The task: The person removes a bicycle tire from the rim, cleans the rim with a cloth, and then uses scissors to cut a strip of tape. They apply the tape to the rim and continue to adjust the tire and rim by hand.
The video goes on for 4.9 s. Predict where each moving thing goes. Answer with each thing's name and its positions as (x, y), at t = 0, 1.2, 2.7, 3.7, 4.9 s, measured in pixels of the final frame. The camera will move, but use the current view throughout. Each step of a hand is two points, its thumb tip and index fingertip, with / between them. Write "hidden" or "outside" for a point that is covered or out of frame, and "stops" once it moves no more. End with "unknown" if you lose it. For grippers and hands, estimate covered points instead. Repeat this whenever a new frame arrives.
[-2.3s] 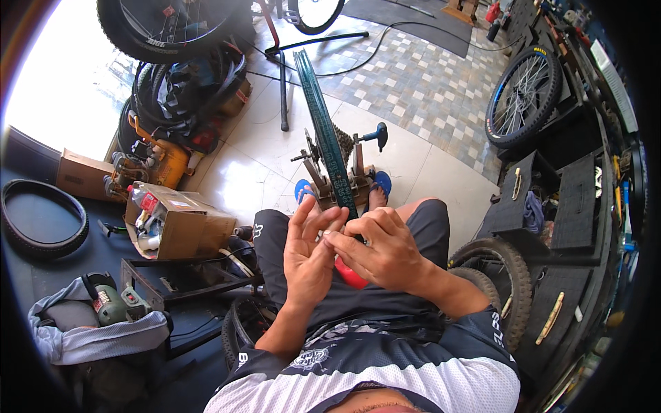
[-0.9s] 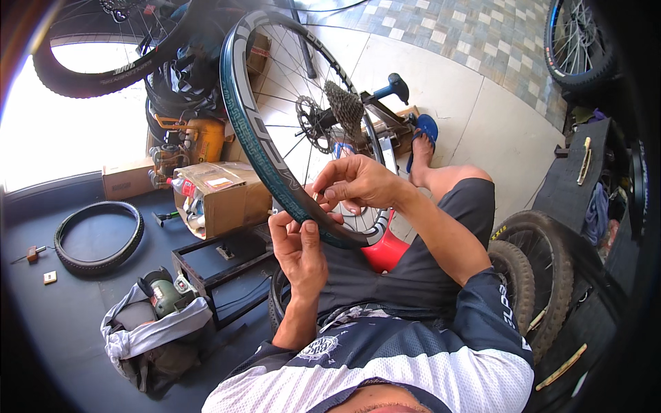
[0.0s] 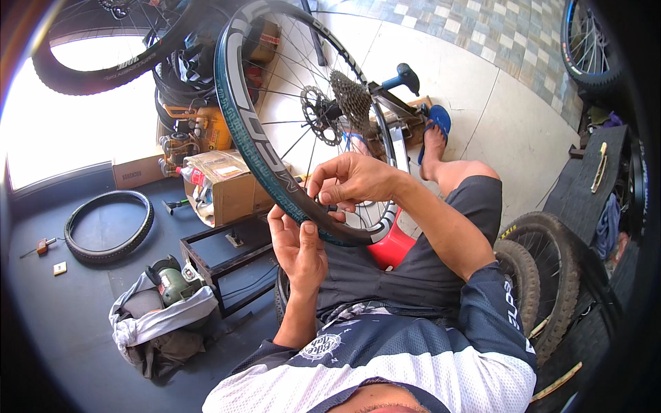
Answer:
bicycle wheel with teal rim tape: (308, 122) (309, 123) (312, 130) (313, 120) (329, 109)
left hand: (305, 220)/(293, 199) (307, 219)/(307, 189) (343, 201)/(338, 185) (358, 207)/(350, 195) (378, 235)/(367, 219)
right hand: (319, 197)/(311, 198) (318, 186)/(308, 189) (350, 166)/(335, 169) (358, 177)/(344, 168) (377, 216)/(366, 205)

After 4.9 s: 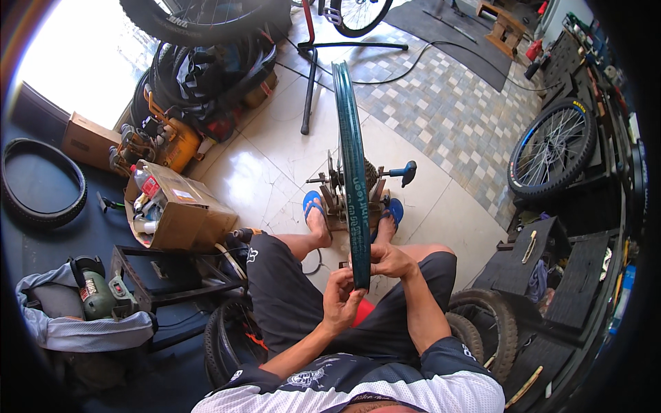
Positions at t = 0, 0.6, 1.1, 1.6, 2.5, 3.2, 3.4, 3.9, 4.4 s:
bicycle wheel with teal rim tape: (354, 176) (358, 175) (365, 176) (371, 177) (355, 171) (356, 176) (356, 177) (362, 178) (351, 177)
left hand: (364, 290)/(356, 275) (367, 293)/(360, 281) (366, 295)/(359, 289) (373, 298)/(361, 283) (376, 294)/(364, 280) (374, 295)/(364, 279) (376, 292)/(364, 278) (375, 271)/(366, 263) (351, 260)/(344, 256)
right hand: (364, 273)/(352, 264) (363, 278)/(360, 277) (367, 279)/(353, 273) (392, 244)/(416, 210) (328, 276)/(375, 205) (335, 292)/(378, 235) (335, 297)/(377, 243) (399, 246)/(398, 233) (354, 243)/(346, 240)

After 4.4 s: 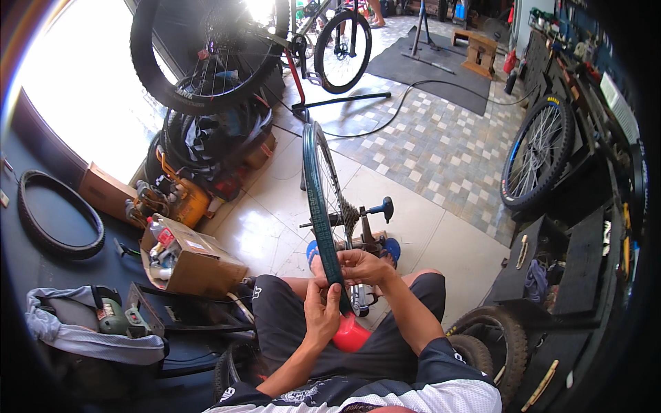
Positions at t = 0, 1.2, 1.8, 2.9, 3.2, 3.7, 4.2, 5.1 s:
left hand: (337, 285)/(332, 283) (320, 281)/(317, 289) (310, 284)/(321, 284) (332, 290)/(326, 288) (332, 290)/(325, 292) (328, 286)/(318, 292) stops
right hand: (340, 271)/(333, 270) (323, 271)/(313, 275) (335, 268)/(323, 268) (338, 273)/(333, 276) (336, 274)/(333, 281) (334, 273)/(327, 277) (329, 276)/(322, 279) (332, 274)/(322, 274)

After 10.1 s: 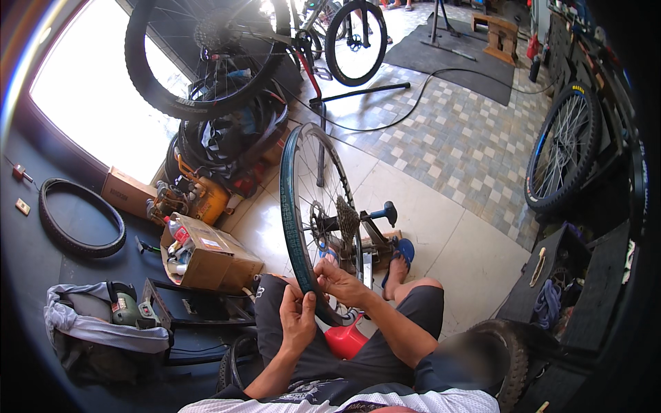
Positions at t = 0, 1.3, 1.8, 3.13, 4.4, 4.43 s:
bicycle wheel with teal rim tape: (320, 223) (335, 220) (344, 217) (349, 223) (340, 225) (339, 224)
left hand: (312, 293)/(308, 298) (332, 273)/(308, 247) (341, 277)/(312, 246) (309, 182)/(302, 162) (325, 250)/(299, 207) (326, 258)/(299, 214)
right hand: (317, 280)/(309, 283) (323, 231)/(313, 232) (317, 246)/(313, 236) (368, 226)/(375, 214) (342, 222)/(343, 210) (339, 221)/(339, 209)

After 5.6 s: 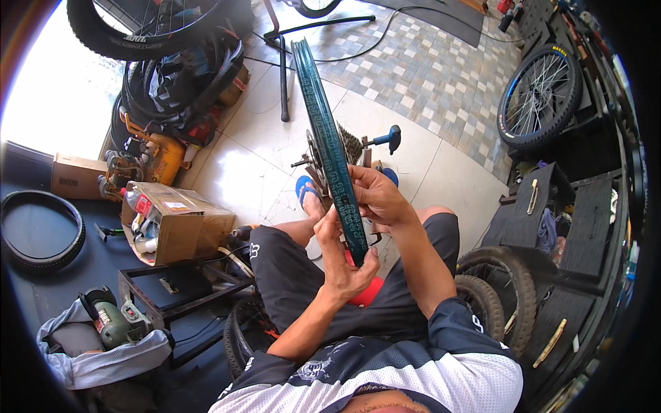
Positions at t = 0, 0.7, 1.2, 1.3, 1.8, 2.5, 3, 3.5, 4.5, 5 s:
left hand: (366, 248)/(329, 210) (328, 241)/(309, 216) (268, 260)/(255, 262) (269, 254)/(251, 251) (266, 181)/(272, 178) (311, 216)/(321, 185) (364, 232)/(334, 200) (341, 230)/(336, 214) (341, 233)/(336, 221) (344, 232)/(338, 220)
right hand: (347, 183)/(335, 183) (344, 189)/(333, 193) (340, 194)/(328, 203) (328, 193)/(320, 200) (543, 207)/(531, 195) (609, 277)/(613, 273) (590, 202)/(594, 191) (333, 194)/(335, 188) (344, 214)/(335, 207) (347, 211)/(335, 206)

